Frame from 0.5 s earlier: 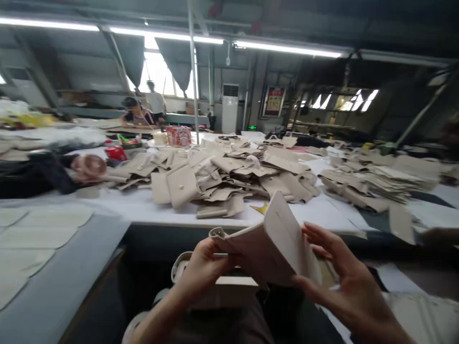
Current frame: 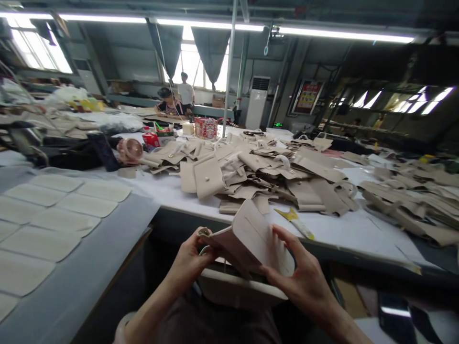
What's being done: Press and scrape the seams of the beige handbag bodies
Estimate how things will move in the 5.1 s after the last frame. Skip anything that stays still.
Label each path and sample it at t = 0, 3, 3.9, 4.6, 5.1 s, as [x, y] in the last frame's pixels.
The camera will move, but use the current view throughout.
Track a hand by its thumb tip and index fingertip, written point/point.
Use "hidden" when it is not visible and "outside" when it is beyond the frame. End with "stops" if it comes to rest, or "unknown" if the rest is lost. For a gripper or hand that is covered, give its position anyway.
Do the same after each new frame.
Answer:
beige handbag body: [247, 244] [233, 265] [244, 270] [245, 264] [245, 266]
left hand: [220, 249]/[214, 244] [204, 246]/[212, 247] [198, 262]/[205, 254] [204, 250]/[203, 267] [199, 251]/[209, 249]
right hand: [268, 262]/[274, 228] [216, 288]/[211, 264] [227, 277]/[212, 262] [215, 275]/[213, 257] [212, 280]/[210, 257]

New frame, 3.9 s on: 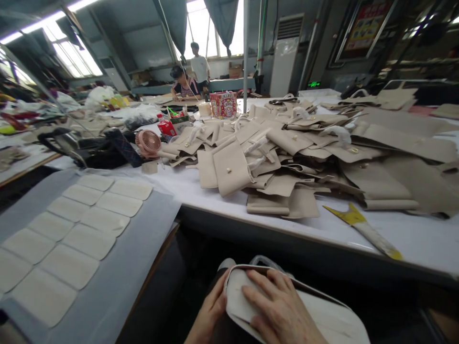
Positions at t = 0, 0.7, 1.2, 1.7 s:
left hand: [225, 290]/[233, 271] [231, 275]/[232, 296] [226, 271]/[238, 264] unknown
right hand: [265, 315]/[242, 292] [248, 310]/[244, 286] [245, 315]/[240, 286] [245, 299]/[241, 281]

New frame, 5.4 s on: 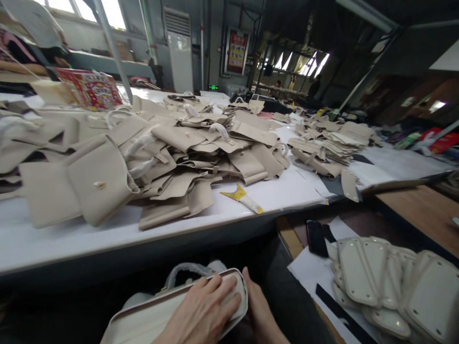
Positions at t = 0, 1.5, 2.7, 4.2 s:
beige handbag body: [179, 311] [176, 305] [202, 305] [195, 310]
left hand: [230, 313]/[241, 304] [229, 317]/[238, 303] [233, 274]/[245, 280] [178, 293]/[188, 268]
right hand: [245, 267]/[229, 288] [243, 286]/[246, 304] [241, 289]/[236, 296] [234, 281]/[231, 263]

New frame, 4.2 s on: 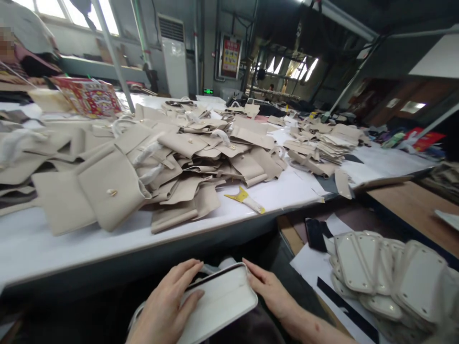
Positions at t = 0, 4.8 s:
beige handbag body: [212, 304] [172, 335]
right hand: [246, 275]/[240, 261] [157, 309]/[149, 302]

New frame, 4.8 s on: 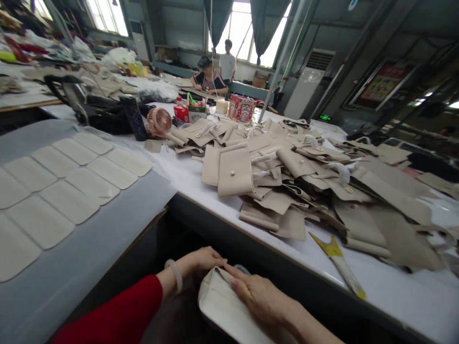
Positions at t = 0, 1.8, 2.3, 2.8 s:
beige handbag body: [233, 311] [255, 329] [255, 322] [247, 323]

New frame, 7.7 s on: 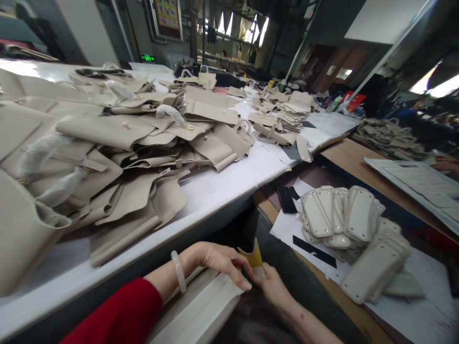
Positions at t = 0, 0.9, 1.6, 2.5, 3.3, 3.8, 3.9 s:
beige handbag body: [197, 311] [210, 300] [213, 299] [211, 310] [221, 299] [220, 297] [216, 302]
yellow forked scraper: [257, 268] [263, 311] [254, 305] [274, 300] [243, 268] [229, 253] [242, 245]
left hand: [250, 295]/[254, 283] [245, 299]/[256, 268] [242, 296]/[253, 259] [227, 261]/[230, 260] [228, 265]/[228, 285] [231, 265]/[224, 285] [231, 265]/[220, 289]
right hand: [253, 273]/[259, 275] [258, 301]/[259, 313] [248, 301]/[243, 320] [264, 292]/[251, 319] unknown

